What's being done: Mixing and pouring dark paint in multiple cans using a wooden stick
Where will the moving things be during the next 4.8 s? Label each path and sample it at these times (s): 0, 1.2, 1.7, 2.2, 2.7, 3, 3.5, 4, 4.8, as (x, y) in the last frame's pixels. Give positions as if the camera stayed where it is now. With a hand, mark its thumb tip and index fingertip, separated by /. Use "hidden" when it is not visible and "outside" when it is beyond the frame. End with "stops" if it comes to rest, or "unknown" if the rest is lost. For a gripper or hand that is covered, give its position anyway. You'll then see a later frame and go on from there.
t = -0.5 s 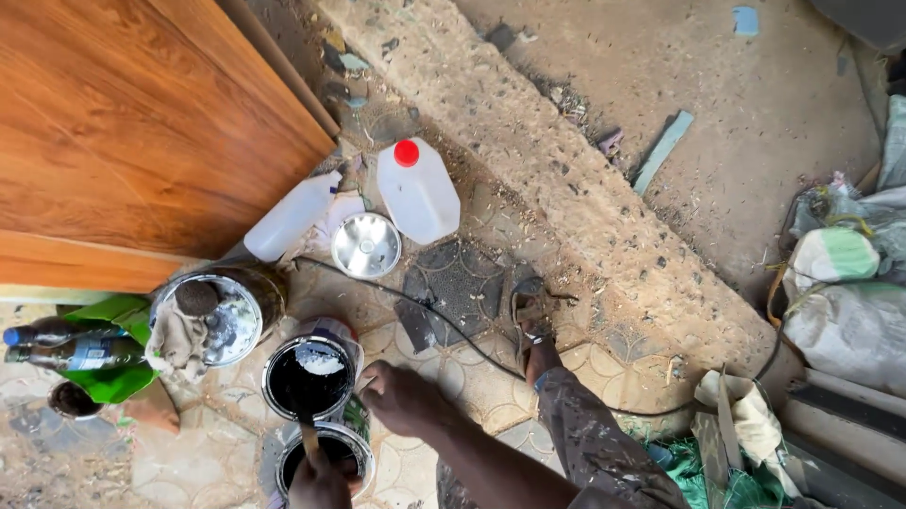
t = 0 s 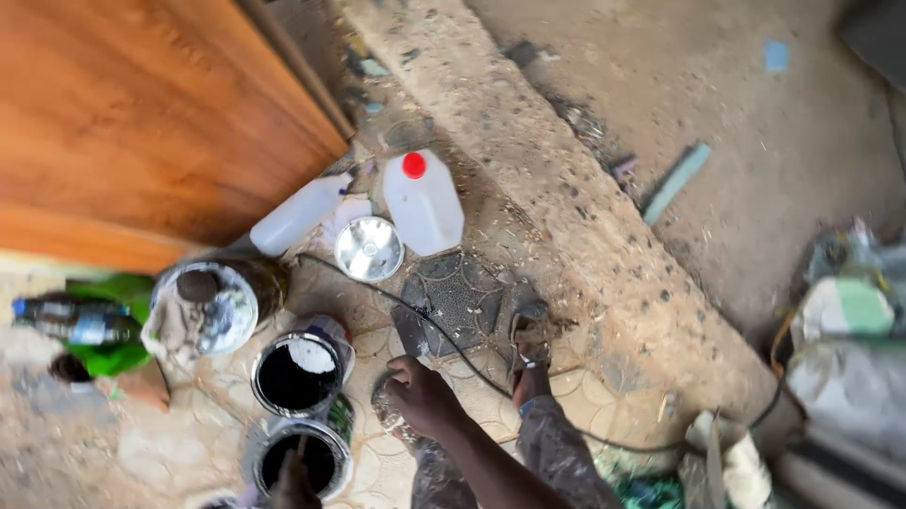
paint-coated wooden stick: (300, 450) (283, 443) (307, 377) (319, 425) (294, 444) (310, 403) (339, 448) (323, 399) (319, 413)
left hand: (296, 469)/(285, 455) (303, 469)/(289, 452) (299, 395)/(306, 393) (340, 465)/(321, 434) (312, 494)/(312, 480) (346, 430)/(362, 422) (371, 488)/(393, 475) (391, 449)/(354, 438) (347, 437)/(372, 432)
right hand: (389, 388)/(393, 369) (371, 438)/(372, 420) (339, 407)/(345, 371) (360, 405)/(358, 375) (367, 401)/(368, 370) (370, 400)/(376, 366) (378, 415)/(387, 385) (351, 437)/(360, 425) (376, 395)/(388, 396)

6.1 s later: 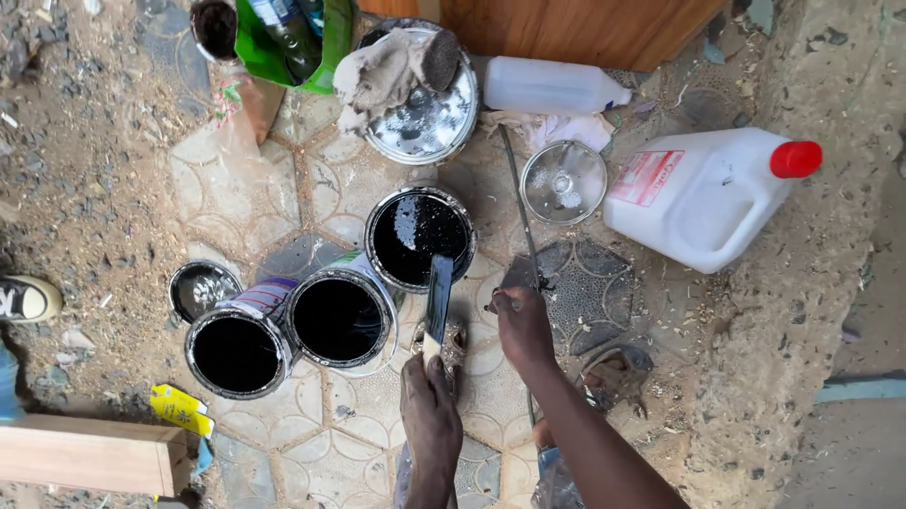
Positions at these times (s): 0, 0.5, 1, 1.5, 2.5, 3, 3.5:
paint-coated wooden stick: (437, 307) (541, 200) (507, 208) (508, 192) (453, 211) stops
black paint can with white handle: (420, 239) (420, 239) (420, 239) (420, 239) (411, 235) (429, 410) outside
gray rag with round dark sponge: (392, 73) (392, 73) (392, 73) (392, 73) (344, 382) outside outside
left hand: (438, 364)/(429, 353) (535, 247)/(507, 237) (524, 289)/(492, 291) (407, 75)/(411, 11) (317, 388)/(321, 349) outside/(192, 470) outside
right hand: (501, 295)/(504, 299) (602, 288)/(592, 291) (571, 301)/(568, 303) (522, 253)/(515, 255) (438, 258)/(423, 261) (459, 425)/(439, 433) outside

